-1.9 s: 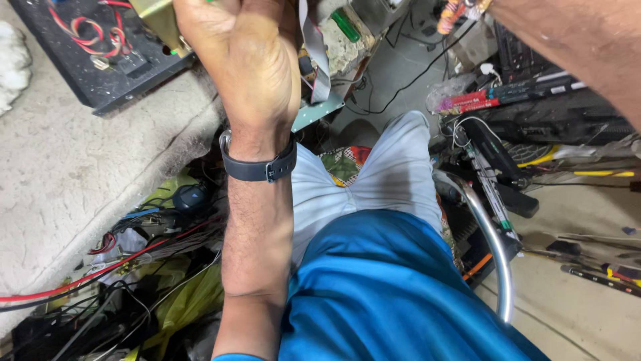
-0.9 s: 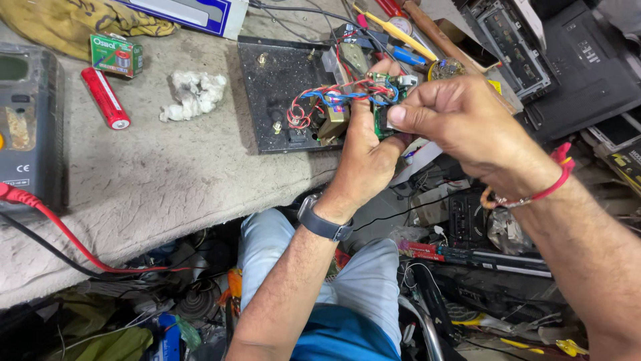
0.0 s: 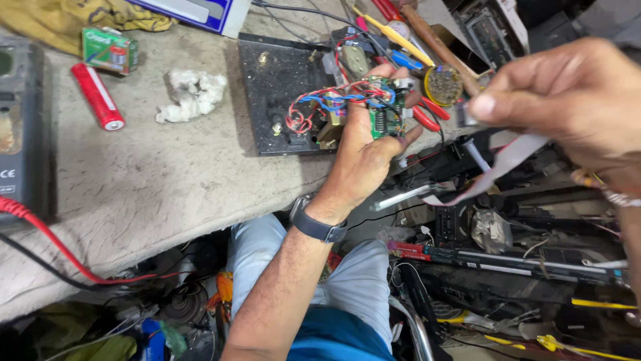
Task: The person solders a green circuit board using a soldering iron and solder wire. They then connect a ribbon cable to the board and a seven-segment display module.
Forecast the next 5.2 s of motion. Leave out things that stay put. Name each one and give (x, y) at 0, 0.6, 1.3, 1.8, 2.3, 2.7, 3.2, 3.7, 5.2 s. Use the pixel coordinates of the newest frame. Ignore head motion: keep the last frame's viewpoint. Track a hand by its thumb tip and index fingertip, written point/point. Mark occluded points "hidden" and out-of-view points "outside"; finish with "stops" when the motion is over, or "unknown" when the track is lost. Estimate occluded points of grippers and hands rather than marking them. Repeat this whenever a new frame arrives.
green circuit board: (387, 108) (386, 113) (386, 124) (393, 105) (395, 110) (389, 113) (390, 110) (385, 111) (391, 113)
grey ribbon cable: (498, 165) (425, 165) (432, 151) (444, 123) (466, 112) (449, 173) (420, 146) (420, 158) (414, 160)
left hand: (396, 146)/(387, 66) (394, 146)/(387, 62) (403, 137)/(405, 129) (400, 137)/(385, 63) (401, 140)/(390, 62) (403, 145)/(391, 68) (404, 140)/(388, 66) (401, 144)/(383, 69) (398, 145)/(384, 70)
right hand: (472, 104)/(471, 110) (416, 186)/(416, 146) (406, 172)/(410, 139) (485, 124)/(469, 100) (511, 80)/(523, 38) (517, 88)/(509, 59) (432, 123)/(415, 107) (396, 123)/(400, 115) (395, 120)/(418, 102)

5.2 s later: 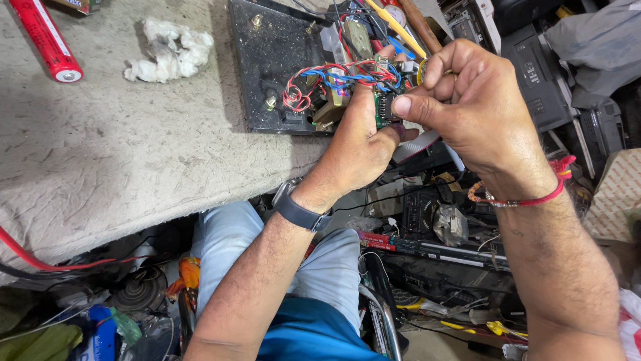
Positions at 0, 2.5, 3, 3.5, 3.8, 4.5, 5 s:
grey ribbon cable: (416, 146) (410, 158) (345, 164) (315, 167) (315, 174) (306, 175) (315, 176)
seven-segment display module: hidden (342, 204) (342, 204) (373, 210) (430, 223) (404, 225) (414, 222)
left hand: (395, 130)/(390, 47) (397, 130)/(406, 83) unknown
right hand: (400, 102)/(426, 84) (391, 105)/(410, 89) (351, 190)/(326, 198) (329, 208)/(325, 200) (368, 212)/(356, 210) (358, 211)/(339, 213) (340, 237)/(346, 204)

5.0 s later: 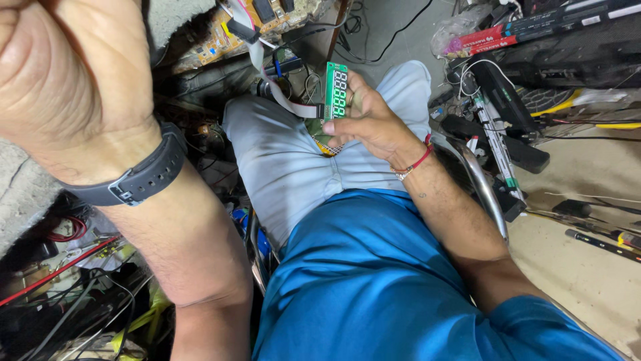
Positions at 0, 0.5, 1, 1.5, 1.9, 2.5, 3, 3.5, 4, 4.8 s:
grey ribbon cable: (258, 58) outside outside outside outside outside outside outside outside outside
left hand: (68, 20)/outside outside unknown
right hand: (329, 126)/(330, 71) (394, 40)/outside outside outside outside outside outside outside outside outside

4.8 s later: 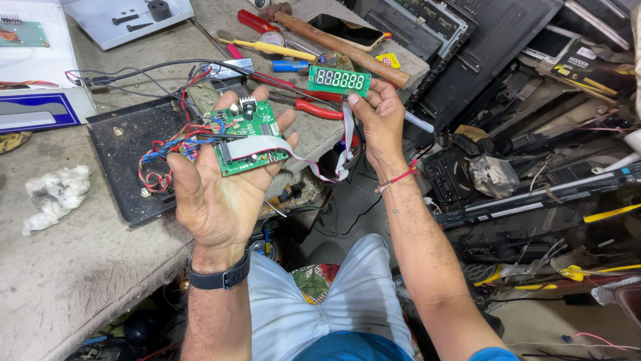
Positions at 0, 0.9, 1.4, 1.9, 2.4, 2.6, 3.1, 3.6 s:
green circuit board: (249, 136) (249, 137) (249, 136) (249, 136) (249, 137) (248, 137) (247, 137) (236, 141)
grey ribbon cable: (312, 166) (313, 167) (313, 167) (312, 167) (311, 167) (311, 167) (311, 167) (299, 180)
seven-segment display module: (340, 80) (338, 81) (337, 80) (337, 80) (336, 80) (336, 80) (336, 80) (313, 93)
left hand: (164, 165)/(234, 92) (164, 163)/(234, 93) (163, 162)/(233, 93) (163, 162)/(233, 93) (164, 163)/(234, 93) (163, 165)/(233, 93) (162, 163)/(232, 92) (149, 168)/(220, 98)
right hand: (352, 97)/(362, 82) (351, 97)/(360, 82) (350, 97)/(359, 80) (350, 96)/(359, 81) (349, 97)/(359, 82) (350, 96)/(359, 81) (350, 97)/(359, 82) (332, 106)/(345, 80)

